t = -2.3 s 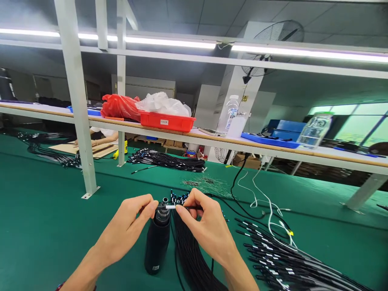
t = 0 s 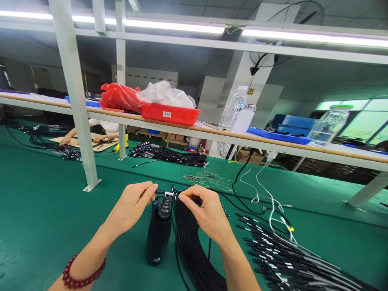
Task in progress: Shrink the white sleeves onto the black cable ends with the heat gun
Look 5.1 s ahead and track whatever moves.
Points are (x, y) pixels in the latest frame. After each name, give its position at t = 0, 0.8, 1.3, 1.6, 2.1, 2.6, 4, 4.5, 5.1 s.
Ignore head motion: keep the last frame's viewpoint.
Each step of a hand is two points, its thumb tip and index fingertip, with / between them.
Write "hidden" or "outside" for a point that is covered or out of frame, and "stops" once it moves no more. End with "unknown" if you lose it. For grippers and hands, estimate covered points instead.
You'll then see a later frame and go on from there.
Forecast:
black cable with white sleeve: (172, 194) (172, 194) (171, 194) (172, 193) (169, 194) (180, 188) hidden hidden hidden
left hand: (158, 184)/(152, 202) (159, 187)/(155, 197) (159, 186)/(149, 202) (159, 189)/(155, 194) (157, 184)/(149, 204) (153, 183)/(153, 183) unknown
right hand: (181, 194)/(179, 200) (181, 195)/(178, 198) (181, 195)/(178, 200) (181, 196)/(180, 199) (179, 194)/(175, 205) (186, 190)/(181, 200) (192, 245)/(188, 238) (178, 263)/(173, 266) (178, 259)/(176, 262)

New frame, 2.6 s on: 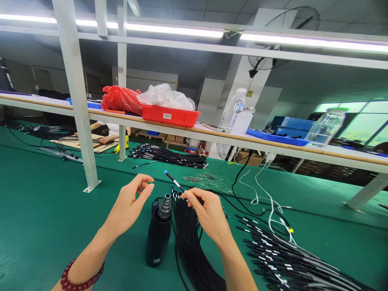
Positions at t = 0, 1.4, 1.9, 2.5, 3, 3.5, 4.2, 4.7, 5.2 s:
black cable with white sleeve: hidden hidden (164, 257) (170, 254) (172, 203) (169, 195) stops
right hand: (186, 190)/(181, 200) (192, 245)/(187, 238) (178, 262)/(173, 266) (178, 258)/(175, 261) (179, 200)/(184, 211) (175, 193)/(181, 201) (176, 193)/(182, 200) (183, 193)/(178, 201) (181, 195)/(176, 199)

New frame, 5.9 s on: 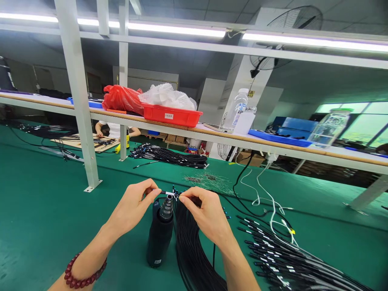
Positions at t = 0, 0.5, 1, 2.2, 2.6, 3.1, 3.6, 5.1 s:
left hand: (161, 187)/(155, 199) (161, 191)/(159, 197) (159, 186)/(156, 198) (159, 186)/(154, 202) (160, 187)/(158, 197) (160, 191)/(162, 193) (158, 183)/(151, 204) (163, 190)/(159, 198)
right hand: (182, 195)/(179, 202) (183, 197)/(180, 201) (182, 195)/(179, 202) (182, 197)/(180, 210) (181, 198)/(182, 209) (183, 199)/(183, 206) (183, 197)/(179, 212) (183, 195)/(183, 206)

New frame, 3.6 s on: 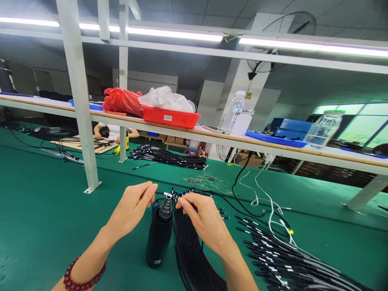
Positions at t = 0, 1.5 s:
left hand: (157, 183)/(150, 203) (163, 189)/(159, 198)

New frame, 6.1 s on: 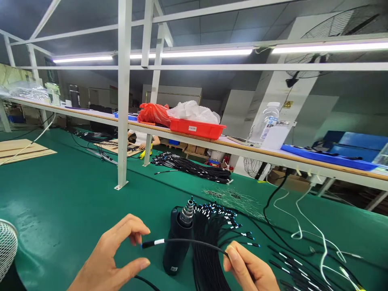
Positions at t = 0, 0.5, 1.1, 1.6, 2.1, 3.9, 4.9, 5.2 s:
black cable with white sleeve: hidden (193, 239) (189, 250) (188, 252) (225, 227) hidden hidden hidden
black cable with white sleeve: hidden hidden hidden hidden hidden (192, 254) (195, 206) (195, 200)
left hand: (143, 255)/(146, 241) (149, 245)/(146, 251) (160, 248)/(154, 271) (155, 256)/(154, 257) (148, 244)/(151, 235) (176, 250)/(178, 257) (183, 192)/(173, 210) (186, 189)/(175, 202)

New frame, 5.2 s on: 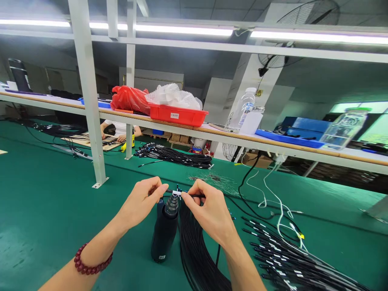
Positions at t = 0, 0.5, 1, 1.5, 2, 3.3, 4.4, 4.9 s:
black cable with white sleeve: (178, 193) (178, 193) (180, 192) (179, 192) (179, 191) (179, 193) (202, 186) hidden
left hand: (169, 183)/(158, 198) (170, 183)/(161, 194) (170, 185)/(163, 194) (169, 184)/(161, 197) (167, 181)/(160, 196) (169, 186)/(168, 186) (151, 211)/(149, 215) unknown
right hand: (183, 191)/(193, 200) (183, 191)/(191, 199) (189, 191)/(186, 200) (188, 192)/(185, 199) (189, 192)/(185, 197) (188, 194)/(186, 200) (206, 197)/(209, 192) (208, 235)/(207, 233)

